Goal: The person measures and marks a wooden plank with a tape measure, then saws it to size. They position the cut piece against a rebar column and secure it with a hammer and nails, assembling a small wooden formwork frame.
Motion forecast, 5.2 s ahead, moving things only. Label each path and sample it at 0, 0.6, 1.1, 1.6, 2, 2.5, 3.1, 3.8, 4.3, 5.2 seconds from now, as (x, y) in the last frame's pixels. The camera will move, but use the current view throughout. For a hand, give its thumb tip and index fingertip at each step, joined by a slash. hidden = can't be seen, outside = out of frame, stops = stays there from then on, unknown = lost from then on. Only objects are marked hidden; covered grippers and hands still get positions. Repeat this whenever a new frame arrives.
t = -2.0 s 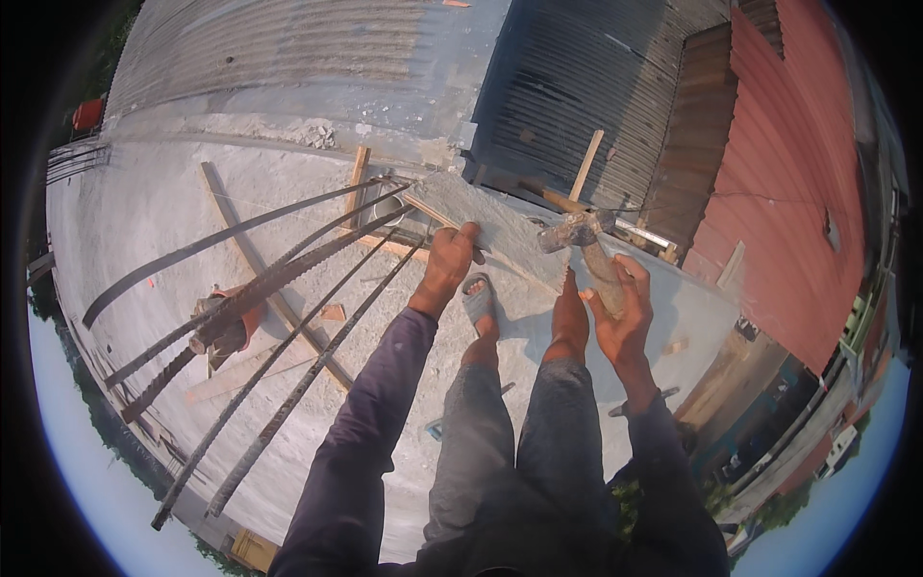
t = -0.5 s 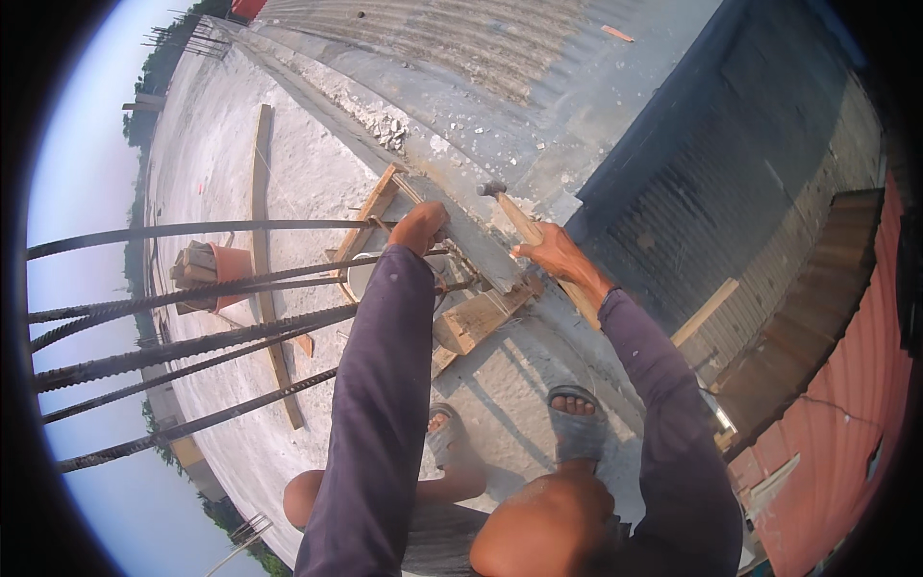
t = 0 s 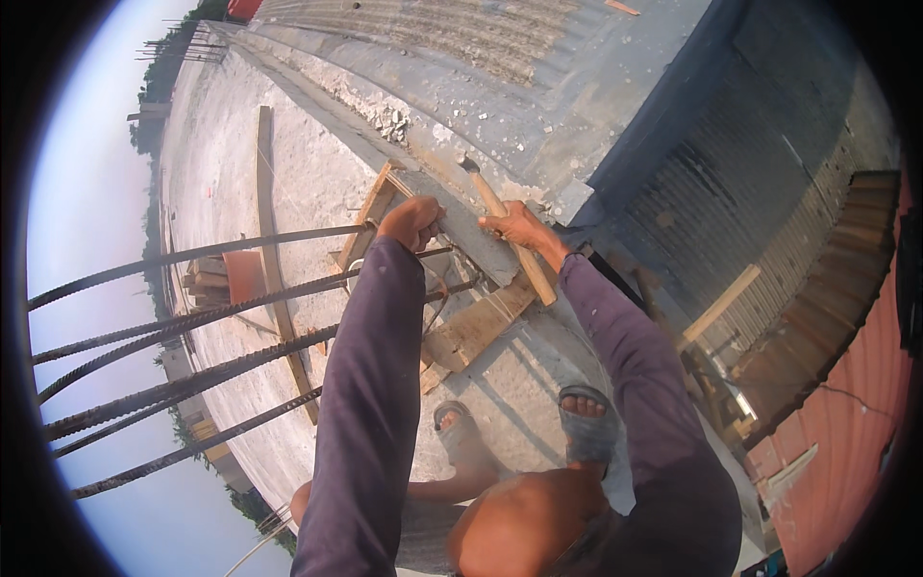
wooden-handled hammer: (503, 224) (495, 224) (495, 228) (492, 233) (490, 230) (485, 228) (481, 231) (490, 236) (492, 233) (557, 246)
left hand: (440, 208)/(436, 222) (431, 216)/(428, 230) (438, 217)/(433, 226) (431, 223)/(428, 221) (425, 210)/(418, 209) (421, 214)/(413, 213) (429, 186)/(419, 188) (470, 211)/(469, 206) (462, 218)/(462, 213) (466, 213)/(466, 215)
right hand: (481, 223)/(495, 225) (472, 224)/(491, 225) (472, 229)/(490, 225) (471, 233)/(489, 225) (471, 232)/(484, 229) (468, 234)/(479, 227) (464, 236)/(481, 224) (463, 236)/(483, 233) (467, 236)/(491, 225) (536, 244)/(554, 244)

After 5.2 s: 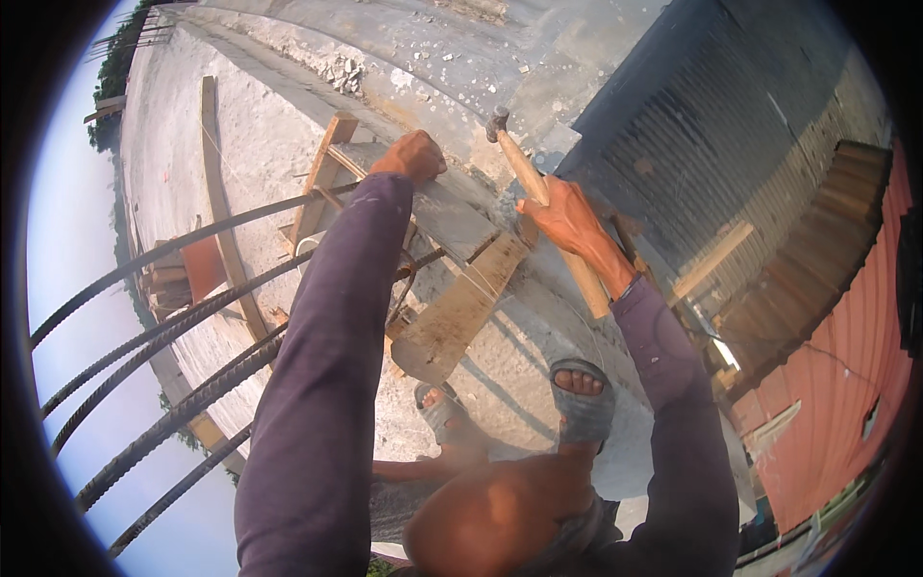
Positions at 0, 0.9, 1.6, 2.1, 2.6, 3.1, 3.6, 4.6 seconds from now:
wooden-handled hammer: (542, 202) (532, 201) (504, 208) (511, 190) (521, 214) (499, 215) stops
left hand: (432, 167)/(432, 168) (428, 169)/(425, 167) (429, 165)/(424, 164) (431, 170)/(427, 164) (432, 168)/(428, 164) (435, 171)/(438, 162) (373, 153)/(337, 146) (390, 172)/(352, 173)
right hand: (518, 201)/(538, 199) (517, 204)/(533, 176) (497, 208)/(511, 174) (501, 204)/(514, 172) (508, 216)/(520, 190) (500, 224)/(502, 196) (494, 225)/(503, 197) (494, 231)/(503, 202)

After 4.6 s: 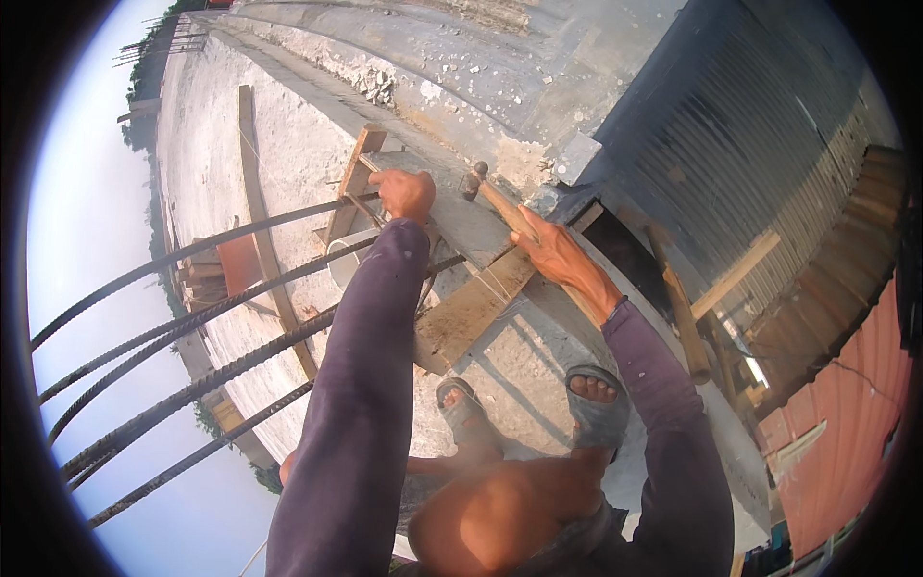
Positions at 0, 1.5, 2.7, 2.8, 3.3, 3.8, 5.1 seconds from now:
wooden-handled hammer: (522, 228) (516, 217) (518, 216) (522, 205) (516, 216) (510, 216) (544, 207)
left hand: (419, 180)/(383, 181) (417, 174)/(376, 177) (416, 176)/(382, 177) (416, 174)/(382, 175) (417, 174)/(381, 177) (416, 171)/(381, 177) (405, 154)/(378, 170)
right hand: (516, 238)/(526, 210) (513, 221)/(525, 186) (520, 214)/(530, 182) (519, 215)/(530, 182) (515, 220)/(521, 186) (508, 225)/(516, 194) (522, 223)/(526, 189)

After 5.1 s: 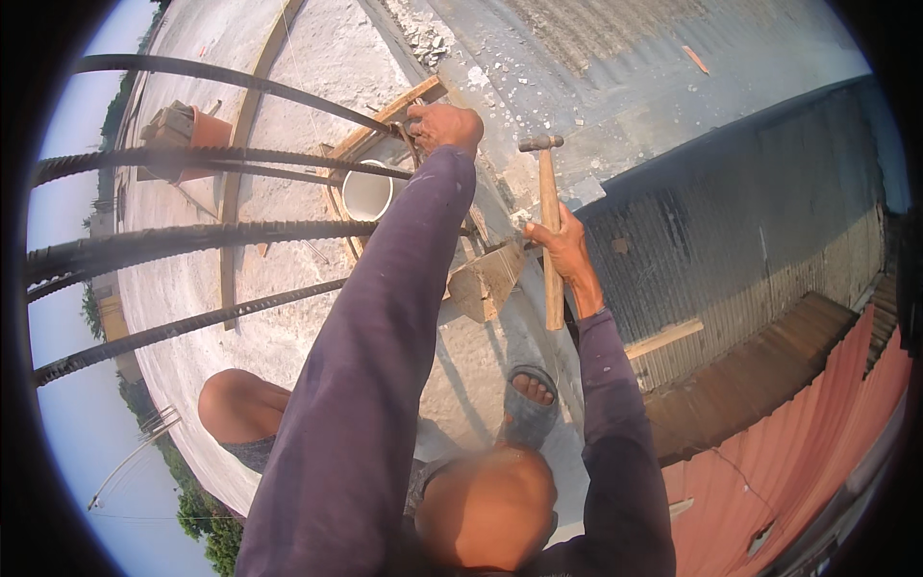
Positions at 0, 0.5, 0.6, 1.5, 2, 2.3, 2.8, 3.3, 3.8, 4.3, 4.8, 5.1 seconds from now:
wooden-handled hammer: (549, 221) (529, 205) (530, 206) (553, 205) (611, 172) (629, 229) (608, 574) outside outside outside outside outside
short cut wooden plank: (477, 195) (454, 174) stops
left hand: (451, 120)/(416, 119) (639, 363)/(650, 320) (612, 425)/(629, 388) (413, 443)/(421, 420) (426, 436)/(418, 424) (384, 437)/(377, 422) (198, 474)/(206, 460) outside (204, 560)/(205, 555) (200, 560)/(204, 554) (139, 507)/(144, 498) (128, 503)/(133, 495)
right hand: (529, 226)/(538, 201) (509, 215)/(516, 197) (512, 215)/(519, 202) (531, 208)/(539, 195) (580, 158)/(596, 155) (591, 213)/(613, 205) outside/(613, 570) outside outside outside outside outside

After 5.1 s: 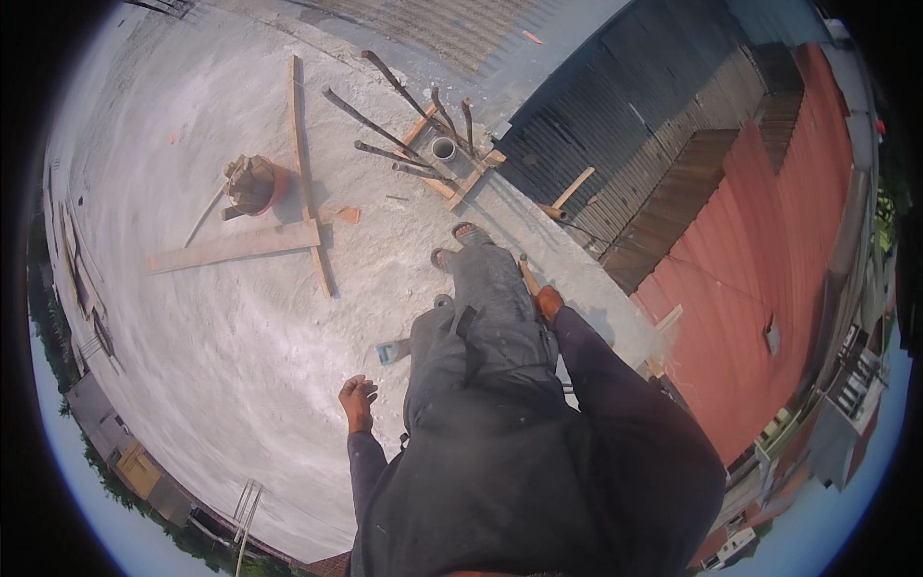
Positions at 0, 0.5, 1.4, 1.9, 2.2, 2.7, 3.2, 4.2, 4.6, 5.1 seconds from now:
wooden-handled hammer: (534, 286) (538, 276) (498, 288) (533, 295) (540, 297) (534, 295) (484, 302) (384, 255) (286, 225) (181, 309)
left hand: (363, 383)/(362, 377) (384, 370)/(382, 365) (354, 412)/(354, 407) (387, 390)/(387, 383) (390, 374)/(394, 375) (376, 370)/(384, 373) (384, 412)/(393, 409) (331, 392)/(335, 398) (266, 372)/(270, 377) (173, 300)/(184, 291)
right hand: (532, 299)/(539, 300) (536, 290)/(543, 293) (494, 306)/(510, 303) (521, 292)/(534, 301) (528, 290)/(537, 302) (520, 301)/(533, 305) (485, 321)/(497, 315) (385, 266)/(400, 257) (280, 238)/(292, 235) (180, 326)/(190, 305)

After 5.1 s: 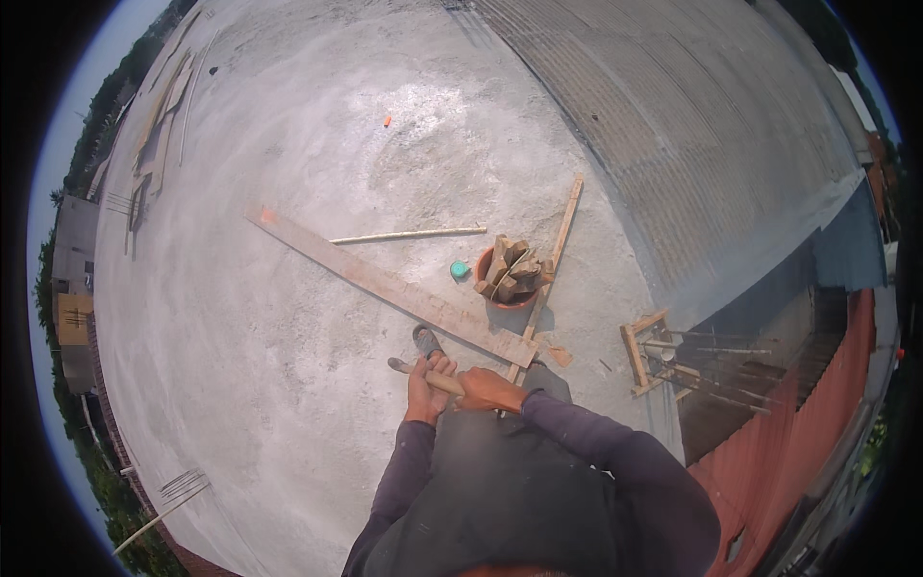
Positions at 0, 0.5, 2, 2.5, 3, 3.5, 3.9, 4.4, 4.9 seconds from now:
wooden-handled hammer: (437, 379) (295, 370) (280, 253) (274, 219) (284, 151) (275, 96) (265, 81) (280, 25) outside
orange bucket of wood scraps: (511, 274) (511, 274) (512, 268) (483, 239) (463, 158) (424, 64) (399, 40) (393, 28) (389, 42)
left hand: (416, 355)/(437, 353) (277, 337)/(279, 343) (300, 253)/(297, 253) (295, 216)/(292, 216) (293, 151)/(292, 153) (288, 89)/(287, 91) (273, 74)/(270, 86) (281, 28)/(282, 28) outside
right hand: (453, 411)/(468, 389) (472, 295)/(476, 302) (501, 273)/(501, 279) (487, 245)/(484, 248) (462, 152)/(470, 154) (424, 61)/(426, 67) (400, 34)/(406, 37) (384, 27)/(393, 30) (375, 44)/(379, 47)

